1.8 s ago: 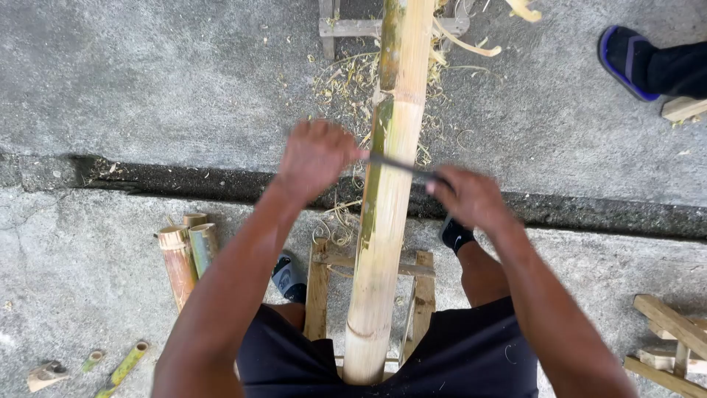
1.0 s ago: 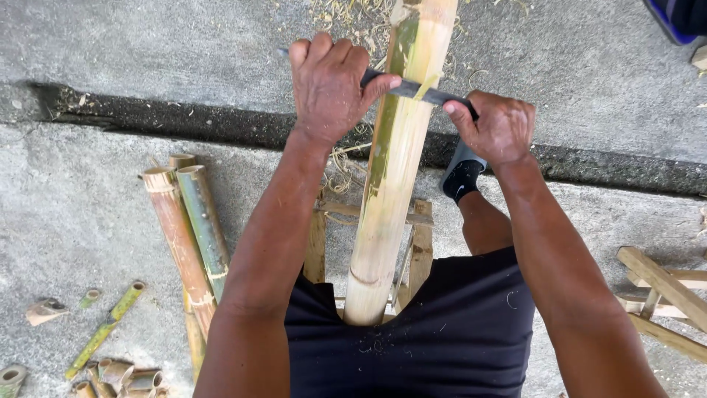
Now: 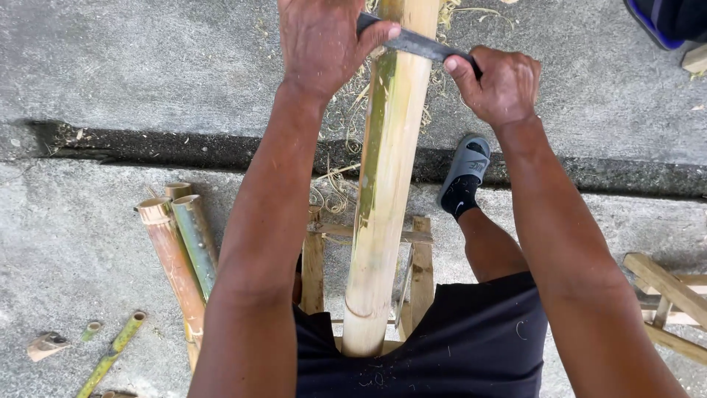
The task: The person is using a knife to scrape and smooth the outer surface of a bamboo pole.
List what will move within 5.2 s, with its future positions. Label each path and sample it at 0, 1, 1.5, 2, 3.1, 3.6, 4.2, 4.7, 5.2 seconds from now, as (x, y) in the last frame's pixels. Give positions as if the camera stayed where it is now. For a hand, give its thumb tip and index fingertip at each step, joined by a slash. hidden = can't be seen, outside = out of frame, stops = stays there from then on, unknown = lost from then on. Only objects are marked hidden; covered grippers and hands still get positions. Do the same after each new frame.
long knife with dark handle: (405, 41) (395, 219) (413, 69) (394, 240) (396, 114) (377, 308) (407, 40) (385, 219) (407, 93)
right hand: (450, 64)/(476, 84) (430, 223)/(447, 229) (447, 95)/(468, 112) (424, 256)/(437, 258) (438, 130)/(470, 142) (404, 318)/(432, 322) (460, 65)/(485, 78) (428, 241)/(458, 248) (463, 114)/(487, 125)

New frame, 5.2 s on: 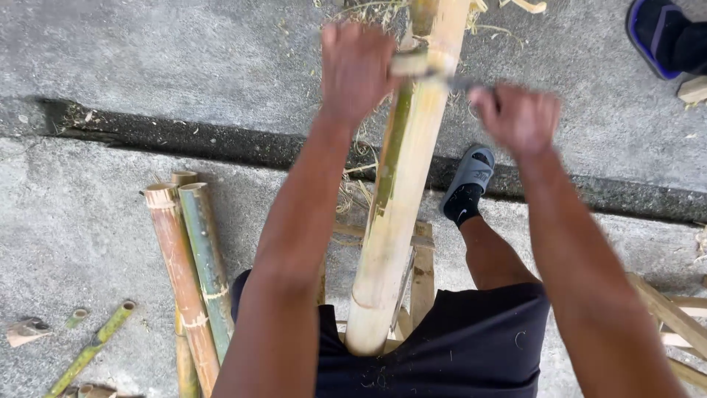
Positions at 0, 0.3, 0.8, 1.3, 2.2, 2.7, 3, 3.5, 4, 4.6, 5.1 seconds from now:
long knife with dark handle: (425, 75) (423, 48) (394, 230) (440, 67) (420, 213) (455, 59) (424, 223) (404, 246) (430, 140) (426, 163) (429, 147)
left hand: (433, 76)/(390, 60) (414, 42)/(394, 16) (380, 232)/(351, 224) (436, 50)/(413, 41) (419, 215)/(380, 211) (465, 44)/(439, 18) (426, 219)/(396, 211) (336, 246)/(335, 229) (359, 117)/(349, 127) (357, 151)/(349, 158) (360, 153)/(355, 156)
right hand: (477, 98)/(497, 112) (466, 71)/(487, 91) (428, 245)/(449, 249) (483, 90)/(494, 108) (445, 226)/(456, 231) (480, 83)/(480, 106) (449, 233)/(450, 241) (451, 250)/(450, 235) (508, 119)/(530, 131) (501, 123)/(518, 136) (505, 109)/(514, 119)

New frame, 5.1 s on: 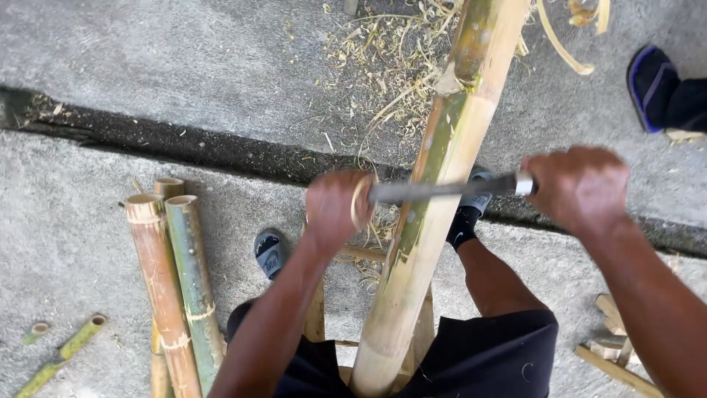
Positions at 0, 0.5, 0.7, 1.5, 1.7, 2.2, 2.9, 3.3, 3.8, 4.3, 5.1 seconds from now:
long knife with dark handle: (447, 189) (460, 114) (436, 242) (473, 95) (464, 126) (466, 81) (466, 91) (432, 247) (449, 142) (477, 71) (467, 32)
left hand: (371, 188)/(365, 189) (371, 110)/(361, 130) (371, 222)/(362, 220) (374, 111)/(376, 106) (376, 132)/(365, 138) (373, 79)/(372, 85) (389, 94)/(374, 73) (371, 227)/(358, 221) (375, 126)/(365, 120) (388, 52)/(385, 57) (368, 10)/(370, 21)
right hand: (533, 160)/(539, 169) (545, 89)/(551, 98) (522, 190)/(534, 206) (560, 68)/(583, 69) (563, 118)/(569, 128) (571, 28)/(602, 56) (584, 62)/(599, 72) (510, 219)/(511, 224) (550, 136)/(554, 159) (556, 81)/(570, 92) (560, 39)/(576, 30)

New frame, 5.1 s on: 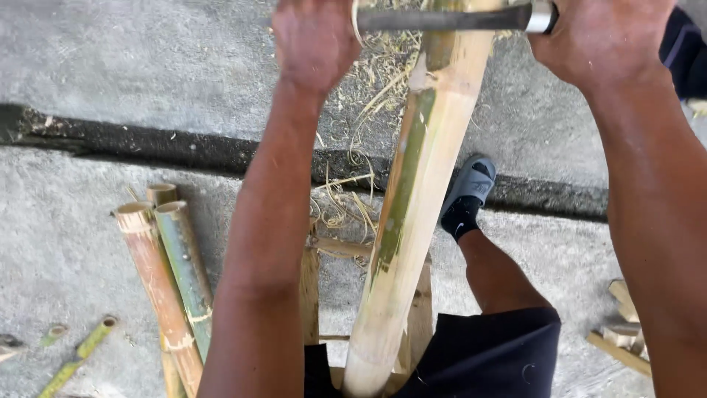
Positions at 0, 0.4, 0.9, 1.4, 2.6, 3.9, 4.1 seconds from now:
long knife with dark handle: (447, 20) (431, 180) (512, 140) (541, 91) (450, 142) (506, 62) (421, 167)
long partly peeled bamboo pole: (418, 197) (418, 197) (430, 210) (420, 216) (409, 206) (427, 200) (419, 200)
left hand: (338, 3)/(342, 14) (352, 164)/(350, 163) (437, 274)/(380, 243) (435, 273)/(387, 248) (446, 260)/(432, 240) (451, 249)/(436, 254) (449, 254)/(435, 259)
right hand: (553, 21)/(570, 9) (515, 164)/(543, 180) (534, 167)/(561, 159) (590, 112)/(601, 110) (562, 162)/(587, 157) (569, 107)/(585, 102) (541, 152)/(546, 137)

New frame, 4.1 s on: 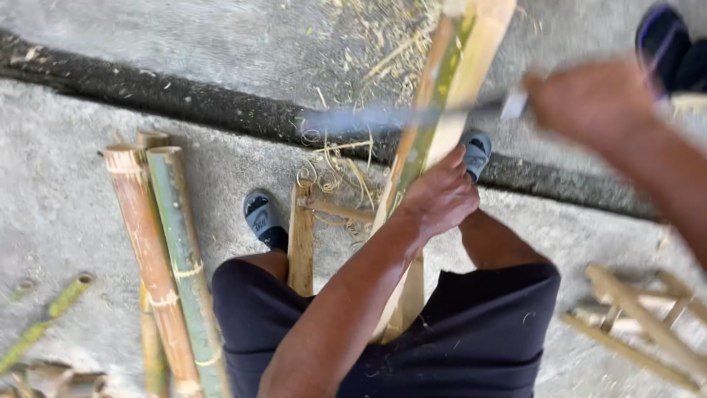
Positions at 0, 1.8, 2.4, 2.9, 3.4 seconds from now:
long knife with dark handle: (436, 114) hidden (622, 33) (478, 104) outside
left hand: (455, 202)/(442, 206) (468, 191)/(456, 200) (462, 199)/(451, 207) (406, 112)/(405, 64) unknown

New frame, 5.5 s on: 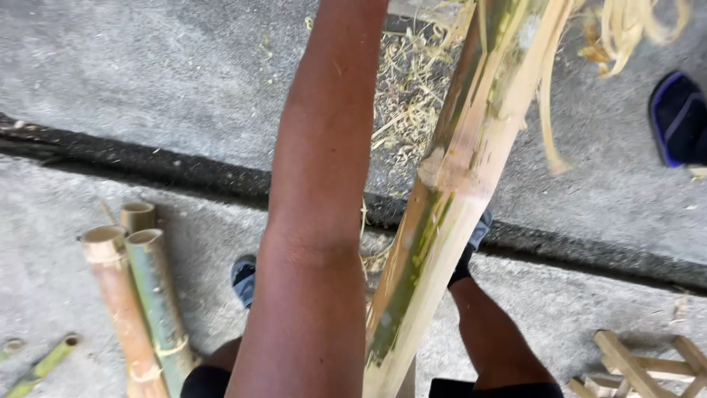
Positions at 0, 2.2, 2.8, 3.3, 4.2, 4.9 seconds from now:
long knife with dark handle: hidden (502, 39) (405, 341) (454, 171) hidden (404, 307)
left hand: (414, 0)/(399, 13) (392, 22)/(386, 19) (346, 307)/(332, 320) (380, 121)/(364, 139) (381, 33)/(375, 41) (349, 279)/(335, 284)
right hand: (607, 33)/(628, 27) (572, 92)/(598, 83) (470, 331)/(476, 335) (526, 169)/(540, 196) (572, 61)/(588, 65) (462, 309)/(480, 307)

